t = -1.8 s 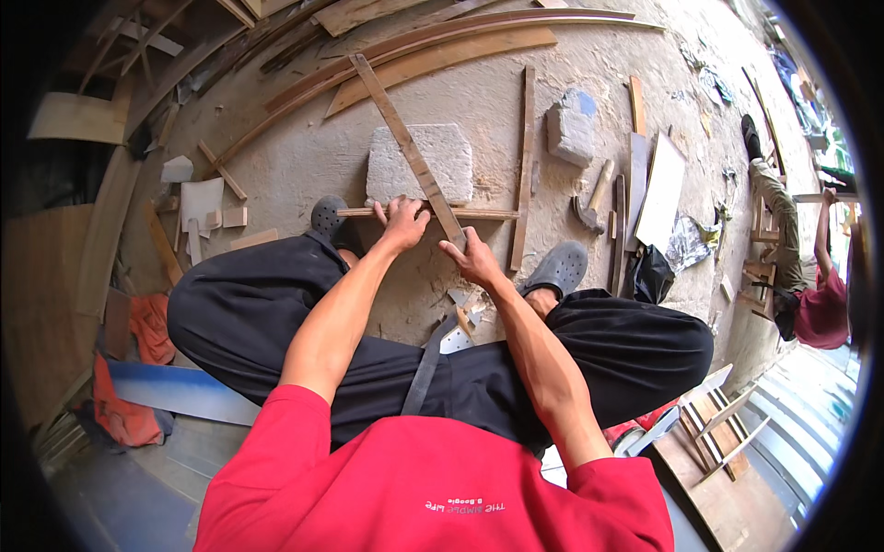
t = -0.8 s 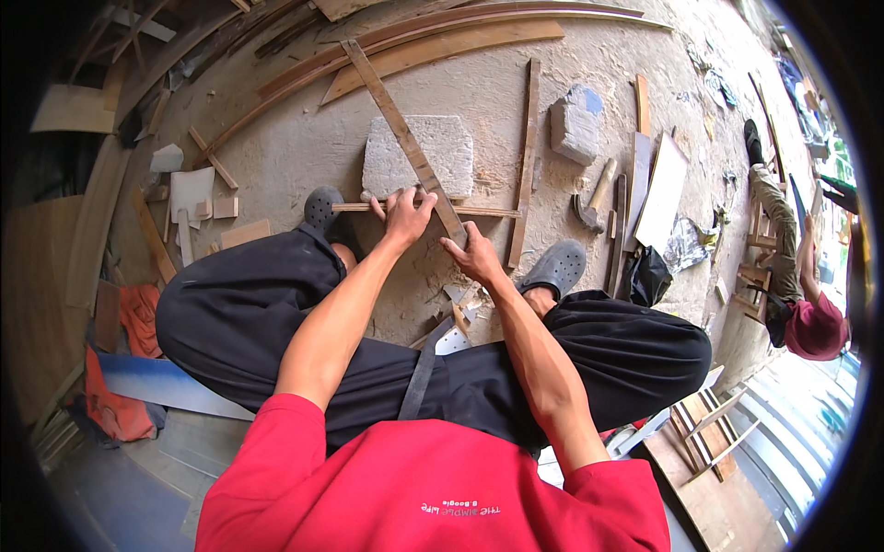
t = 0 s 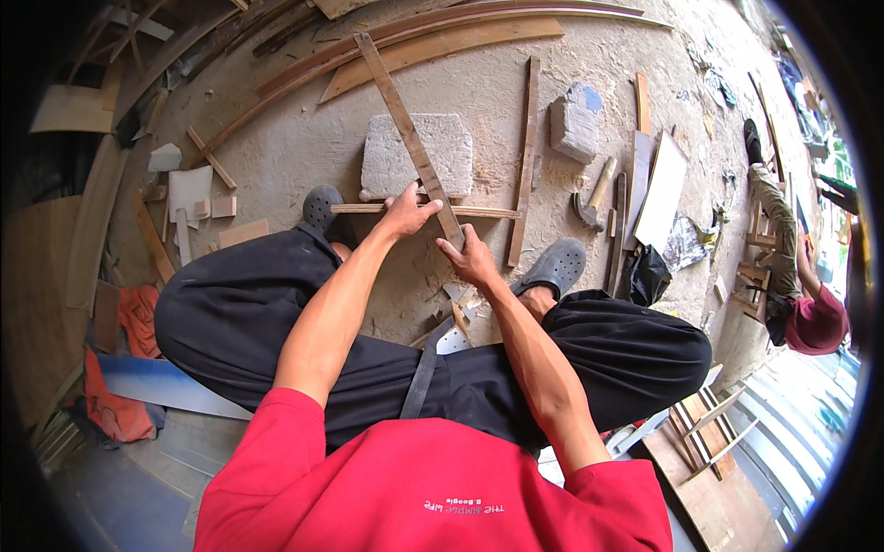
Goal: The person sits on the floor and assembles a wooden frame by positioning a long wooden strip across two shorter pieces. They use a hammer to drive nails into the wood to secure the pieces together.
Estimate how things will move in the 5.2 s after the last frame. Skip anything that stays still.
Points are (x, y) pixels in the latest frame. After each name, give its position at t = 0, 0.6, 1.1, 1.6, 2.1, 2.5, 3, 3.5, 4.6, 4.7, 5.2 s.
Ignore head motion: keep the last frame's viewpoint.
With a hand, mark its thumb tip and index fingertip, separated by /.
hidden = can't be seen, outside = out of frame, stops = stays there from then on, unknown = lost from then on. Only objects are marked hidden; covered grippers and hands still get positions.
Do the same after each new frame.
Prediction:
small concrete block with blue paint: (576, 121) (576, 121) (576, 121) (576, 121) (576, 121) (576, 121) (576, 121) (576, 121) (576, 121) (581, 121) (524, 103)
left hand: (440, 204)/(425, 188) (442, 206)/(420, 186) (434, 205)/(423, 185) (428, 210)/(428, 191) (434, 206)/(431, 196) (440, 202)/(433, 193) (439, 202)/(424, 192) (450, 171)/(418, 182) (444, 179)/(419, 194) (448, 179)/(423, 194) (450, 174)/(424, 188)
right hand: (439, 243)/(459, 236) (439, 242)/(457, 236) (441, 241)/(458, 225) (447, 243)/(459, 217) (451, 245)/(464, 219) (449, 246)/(458, 218) (447, 246)/(458, 218) (447, 246)/(457, 218) (548, 133)/(596, 131) (558, 138)/(603, 132) (526, 144)/(554, 103)

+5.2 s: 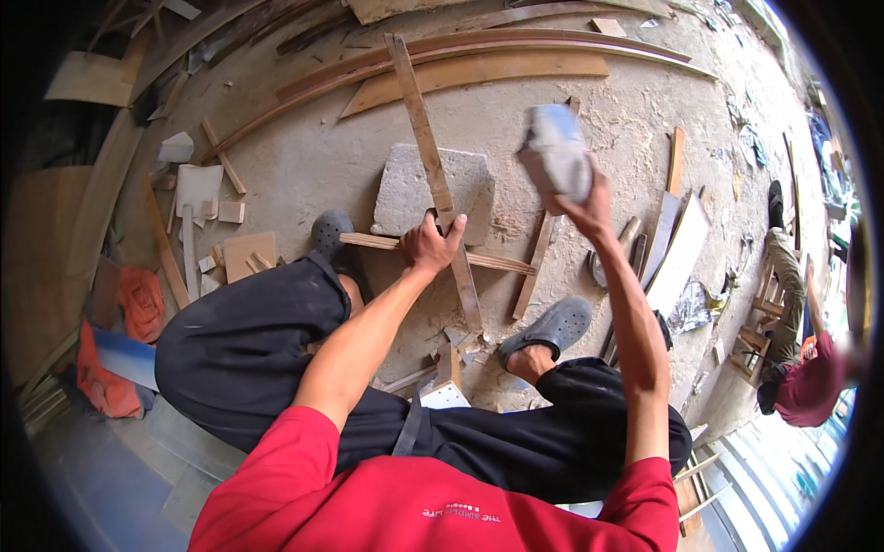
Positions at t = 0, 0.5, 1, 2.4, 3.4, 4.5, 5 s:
small concrete block with blue paint: (555, 152) (454, 164) (440, 177) (448, 177) stops
left hand: (466, 222)/(437, 229) (466, 229)/(437, 239) (466, 221)/(437, 231) (440, 261)/(437, 252) (439, 259)/(439, 255) (444, 260)/(440, 250) (428, 257)/(425, 240)
right hand: (551, 198)/(587, 156) (476, 204)/(486, 142) (470, 211)/(475, 151) (452, 299)/(469, 267) (458, 298)/(469, 274) (463, 293)/(479, 272) (460, 289)/(478, 271)

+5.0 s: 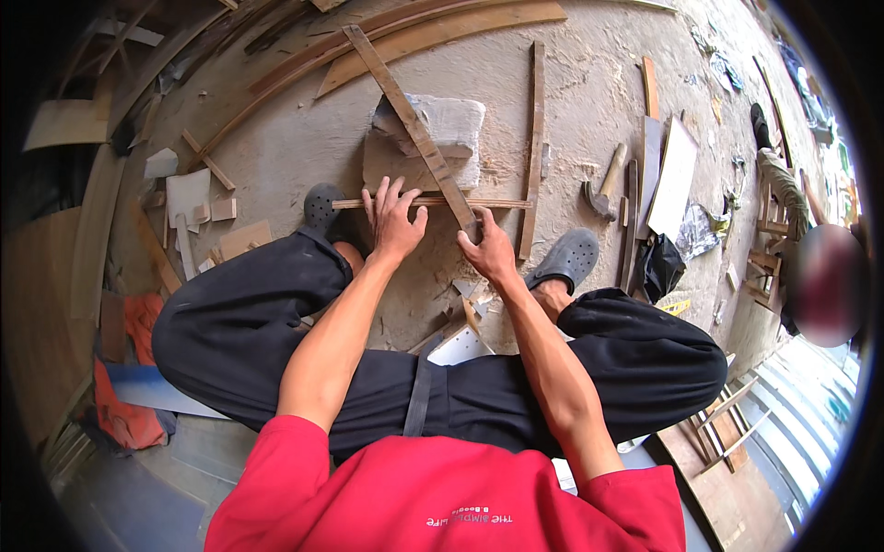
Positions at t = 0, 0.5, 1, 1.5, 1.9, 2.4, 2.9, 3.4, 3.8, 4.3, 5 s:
long wooden strip: (417, 130) (410, 128) (411, 130) (410, 132) (411, 131) (450, 128) (448, 131) (452, 129) (450, 129) (456, 141) (457, 137)
left hand: (422, 209)/(416, 193) (430, 212)/(425, 202) (429, 208)/(428, 199) (431, 206)/(425, 194) (433, 205)/(425, 192) (431, 199)/(431, 190) (461, 186)/(449, 183) (471, 184)/(454, 176) (471, 183)/(457, 179) (475, 182)/(456, 175) (479, 182)/(457, 177)
right hand: (460, 233)/(475, 213) (455, 237)/(472, 226) (453, 235)/(468, 225) (451, 235)/(469, 225) (451, 236)/(473, 231) (482, 232)/(500, 231) (481, 231)/(500, 229) (481, 233)/(497, 229) (479, 231)/(497, 226) (521, 224)/(512, 227) (501, 248)/(502, 249)

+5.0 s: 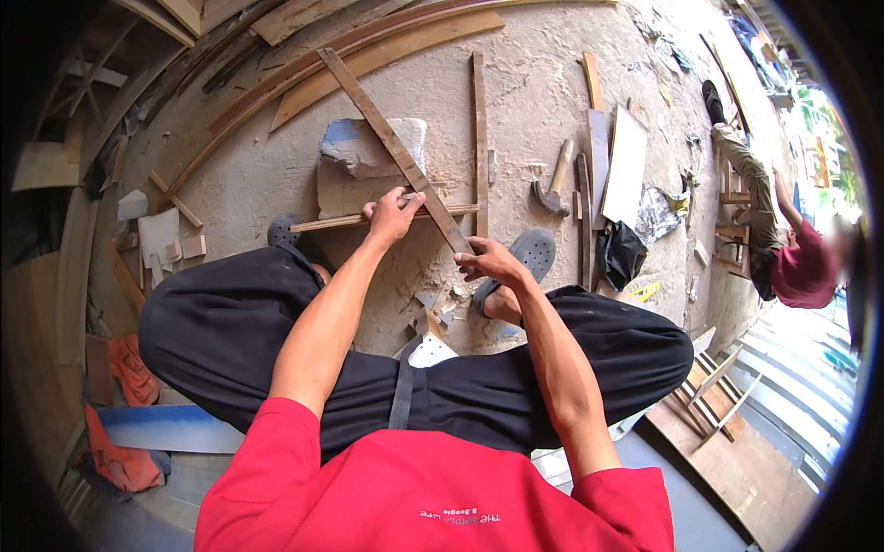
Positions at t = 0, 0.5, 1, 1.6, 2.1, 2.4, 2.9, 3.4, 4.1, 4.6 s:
left hand: (427, 195)/(407, 192) (423, 199)/(409, 197) (423, 200)/(409, 197) (424, 199)/(410, 197) (407, 195)/(391, 184) (387, 191)/(383, 190) (508, 178)/(504, 180) (536, 222)/(529, 220) (548, 239)/(539, 239) (546, 244)/(535, 243)
right hand: (455, 255)/(458, 257) (452, 258)/(455, 261) (449, 261)/(453, 262) (444, 242)/(450, 231) (462, 223)/(468, 229) (501, 223)/(509, 227) (568, 282)/(574, 283) (569, 298)/(575, 296) (634, 241)/(635, 236) (632, 226)/(629, 226)

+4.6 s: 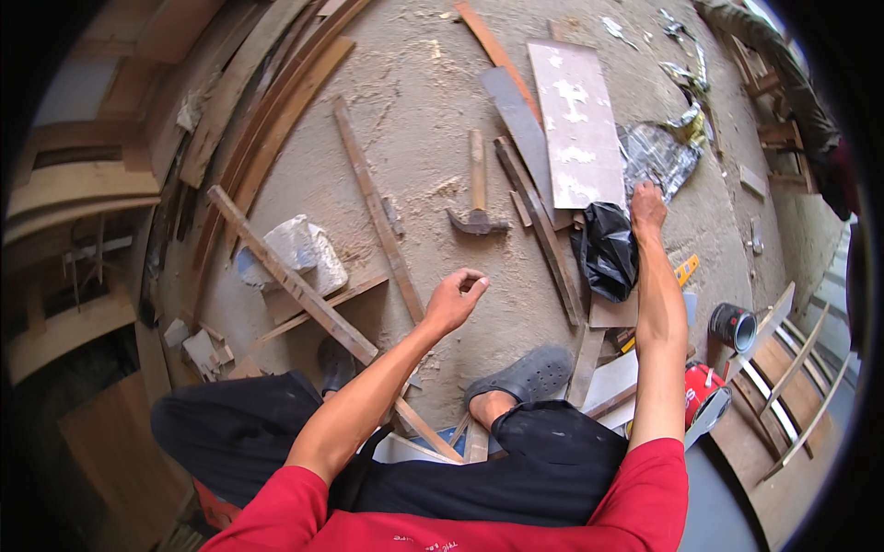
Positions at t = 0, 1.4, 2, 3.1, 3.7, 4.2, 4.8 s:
left hand: (486, 281)/(481, 279) (342, 297)/(332, 289) (331, 299)/(327, 297) (328, 296)/(328, 295) (333, 297)/(333, 301) (336, 292)/(337, 292) (368, 281)/(344, 253)
right hand: (639, 189)/(637, 190) (343, 288)/(349, 279) (326, 294)/(341, 288) (328, 291)/(341, 280) (335, 291)/(346, 277) (332, 292)/(337, 282) (631, 217)/(633, 213)

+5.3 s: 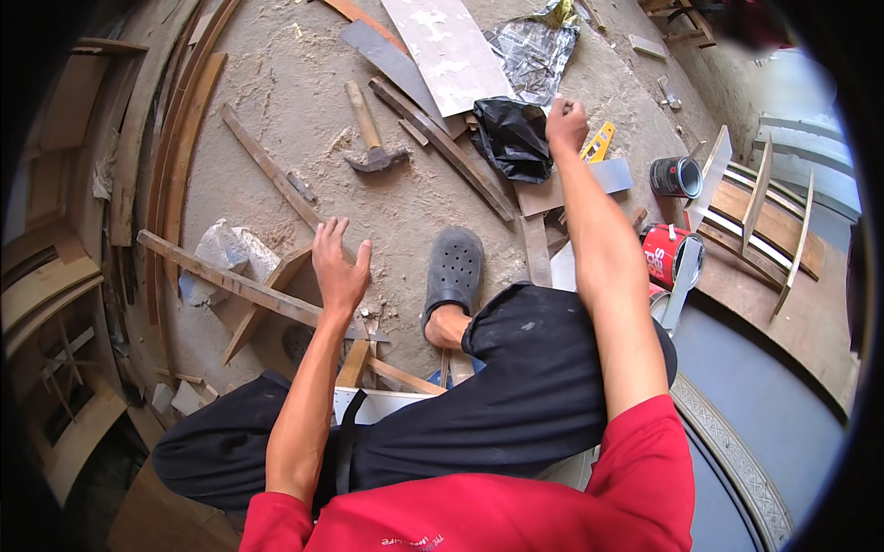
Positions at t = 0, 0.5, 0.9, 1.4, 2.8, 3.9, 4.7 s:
claw hammer with wooden handle: (369, 134) (369, 134) (369, 134) (369, 134) (369, 134) (369, 134) (414, 133)
left hand: (366, 245)/(345, 221) (379, 259)/(358, 235) (379, 265)/(359, 243) (365, 273)/(345, 254) (276, 298)/(286, 291) (271, 312)/(271, 308) (257, 305)/(260, 301)
right hand: (555, 97)/(560, 105) (545, 137)/(544, 147) (468, 153)/(465, 151) (525, 134)/(518, 145) (286, 287)/(288, 278) (374, 189)/(374, 181) (421, 140)/(426, 135)

